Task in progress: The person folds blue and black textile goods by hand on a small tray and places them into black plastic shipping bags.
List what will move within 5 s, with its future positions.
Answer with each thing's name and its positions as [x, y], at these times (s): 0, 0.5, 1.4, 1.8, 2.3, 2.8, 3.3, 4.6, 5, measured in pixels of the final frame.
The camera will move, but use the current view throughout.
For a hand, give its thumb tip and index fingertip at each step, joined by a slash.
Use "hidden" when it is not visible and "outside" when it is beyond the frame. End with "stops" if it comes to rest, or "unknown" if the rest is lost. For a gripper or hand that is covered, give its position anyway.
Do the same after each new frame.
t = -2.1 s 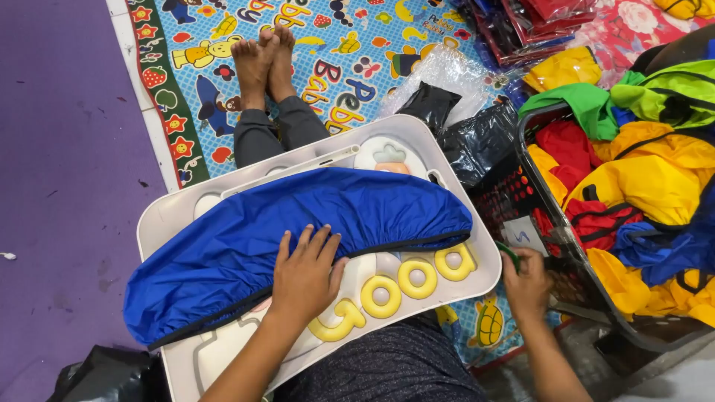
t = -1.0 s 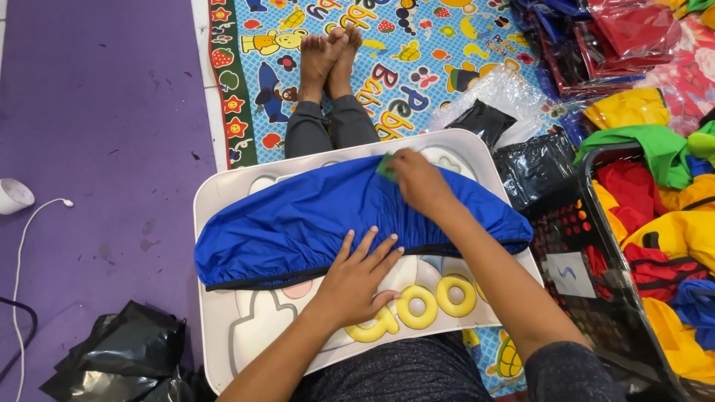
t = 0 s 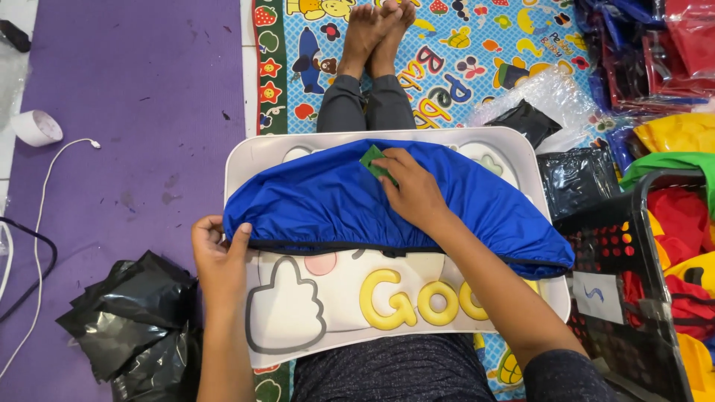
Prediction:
blue fabric cover with black elastic trim: [385, 203] [391, 196] [399, 190] [401, 191] [394, 193] [382, 198] [376, 195] [352, 195] [354, 194]
small green card: [377, 163] [381, 133] [286, 193] [307, 166] [369, 149] [426, 97] [481, 144] [501, 224] [476, 207]
left hand: [245, 226]/[219, 220] [254, 232]/[242, 211] [320, 255]/[320, 226] [318, 253]/[320, 234] [317, 248]/[318, 239] [300, 245]/[302, 243] [375, 254]/[373, 213] [432, 252]/[438, 219] [439, 255]/[443, 217]
right hand: [383, 173]/[373, 163] [388, 144]/[383, 136] [307, 190]/[287, 195] [325, 164]/[308, 167] [385, 159]/[370, 152] [437, 109]/[426, 100] [486, 155]/[482, 147] [508, 230]/[505, 222] [482, 214]/[479, 208]

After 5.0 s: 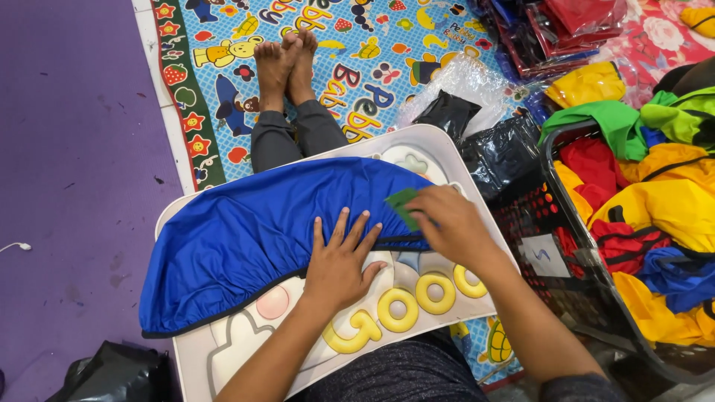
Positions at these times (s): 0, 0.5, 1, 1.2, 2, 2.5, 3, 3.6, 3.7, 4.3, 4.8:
blue fabric cover with black elastic trim: [293, 226] [295, 226] [303, 225] [300, 224] [308, 231] [315, 227] [327, 213] stops
small green card: [404, 208] [376, 195] [516, 219] [519, 247] [417, 114] [510, 206] hidden hidden hidden hidden hidden
left hand: [386, 262]/[380, 225] [387, 263]/[381, 226] [386, 262]/[383, 225] [401, 261]/[402, 221] [415, 262]/[409, 223] [416, 254]/[423, 222] [385, 234]/[395, 222] [322, 222]/[322, 211] [327, 219]/[326, 217] [143, 170]/[159, 169] [196, 240]/[192, 238]
right hand: [412, 213]/[407, 208] [382, 199]/[379, 195] [522, 232]/[518, 226] [526, 253]/[522, 248] [424, 125]/[423, 122] [518, 214]/[512, 210] [509, 263]/[501, 253] [500, 271]/[493, 266] [501, 270]/[495, 266] [519, 245]/[516, 245] [477, 207]/[485, 199]

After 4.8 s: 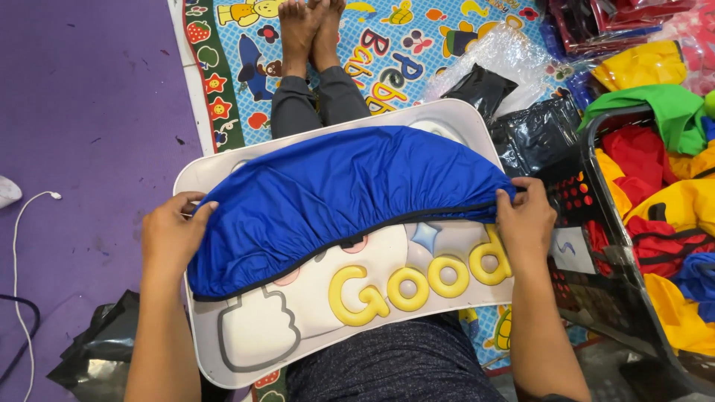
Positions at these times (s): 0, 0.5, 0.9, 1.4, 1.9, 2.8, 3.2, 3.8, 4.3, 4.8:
blue fabric cover with black elastic trim: [344, 192] [351, 192] [348, 197] [352, 202] [391, 199] [341, 208] [338, 210] [329, 218] stops
left hand: [211, 204]/[208, 201] [217, 271]/[212, 261] [187, 259]/[163, 257] [219, 274]/[210, 253] [279, 263]/[269, 233] [258, 249]/[274, 251] [251, 257]/[256, 257] [328, 279]/[325, 248] [380, 287]/[379, 242] [339, 239]/[350, 214]
right hand: [503, 192]/[513, 185] [508, 201]/[535, 189] [515, 195]/[514, 192] [510, 203]/[543, 197] [522, 187]/[561, 183] [319, 263]/[321, 242] [373, 242]/[368, 214] [392, 214]/[382, 191] [363, 187]/[354, 160] [362, 228]/[357, 185]

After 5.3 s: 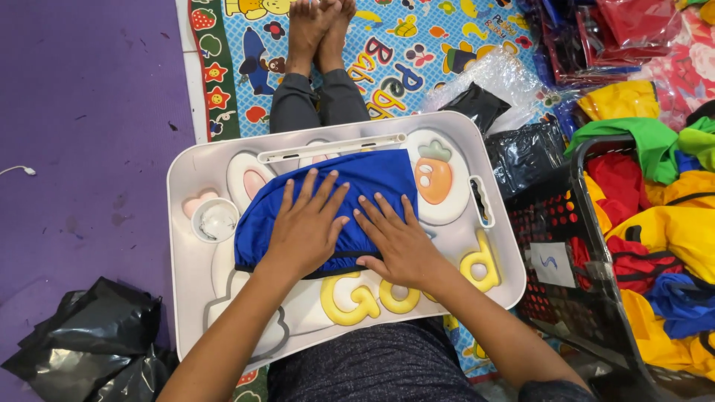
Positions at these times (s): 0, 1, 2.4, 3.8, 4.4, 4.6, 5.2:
blue fabric cover with black elastic trim: [333, 214] [337, 222] [351, 200] [359, 191] stops
left hand: [345, 218]/[347, 185] [407, 149]/[408, 149] [328, 242]/[333, 206] [328, 295]/[334, 236] [315, 253]/[318, 245] [321, 235]/[320, 228] [295, 205]/[301, 203]
right hand: [356, 263]/[354, 213] [365, 272]/[353, 235] [373, 245]/[366, 205] [355, 269]/[343, 250] [364, 272]/[368, 260] [380, 248]/[377, 247] [391, 226]/[400, 213]

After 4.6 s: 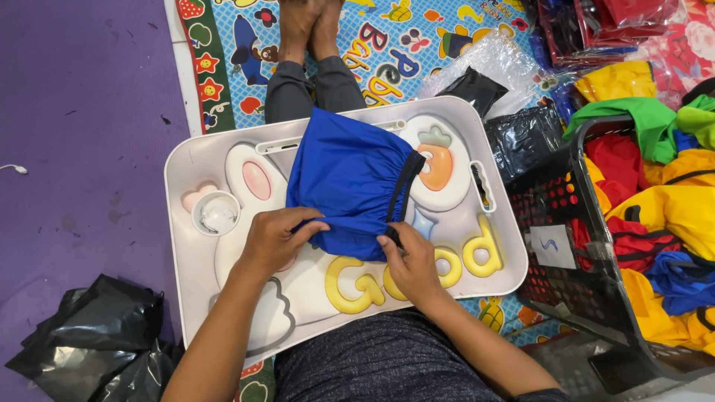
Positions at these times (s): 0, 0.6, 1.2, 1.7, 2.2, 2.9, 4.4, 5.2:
blue fabric cover with black elastic trim: [352, 184] [356, 182] [354, 180] [354, 182] [355, 179] [349, 210] [363, 204] [366, 204]
left hand: [324, 224]/[323, 217] [297, 195]/[303, 193] [344, 236]/[349, 206] [339, 250]/[339, 204] [314, 227]/[331, 202] [299, 208]/[309, 212] [395, 277]/[401, 233] [353, 265]/[366, 238]
right hand: [384, 235]/[381, 235] [394, 213]/[403, 200] [371, 239]/[383, 207] [378, 264]/[380, 214] [382, 261]/[378, 203] [393, 231]/[393, 209] [380, 168]/[391, 162] [373, 198]/[368, 167]

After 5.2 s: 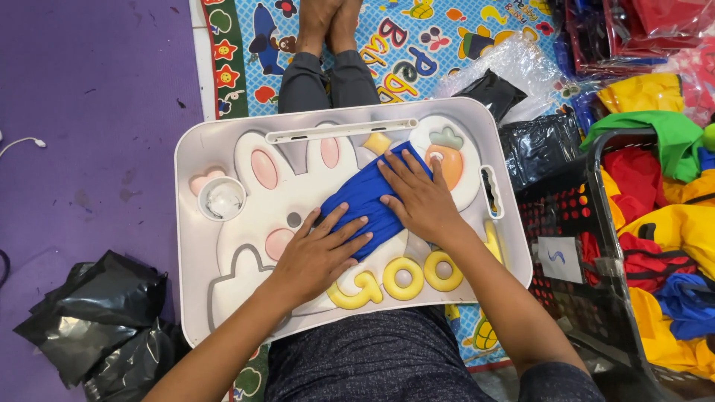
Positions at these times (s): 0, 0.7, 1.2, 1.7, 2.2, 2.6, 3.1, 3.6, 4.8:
blue fabric cover with black elastic trim: [373, 201] [381, 202] [377, 202] [377, 207] [380, 211] [386, 197] [388, 195] [384, 190] [383, 186]
left hand: [356, 261]/[371, 236] [359, 256]/[360, 218] [360, 258]/[359, 220] [341, 277]/[346, 223] [355, 293]/[360, 222] [360, 218]/[360, 202] [370, 185]/[359, 187] [366, 186]/[357, 165] [379, 221]/[379, 166]
right hand: [381, 196]/[378, 164] [363, 221]/[355, 181] [377, 227]/[378, 182] [360, 309]/[349, 234] [370, 257]/[363, 238] [391, 237]/[405, 206] [408, 202]/[431, 186] [388, 205]/[406, 182] [410, 222]/[395, 194]

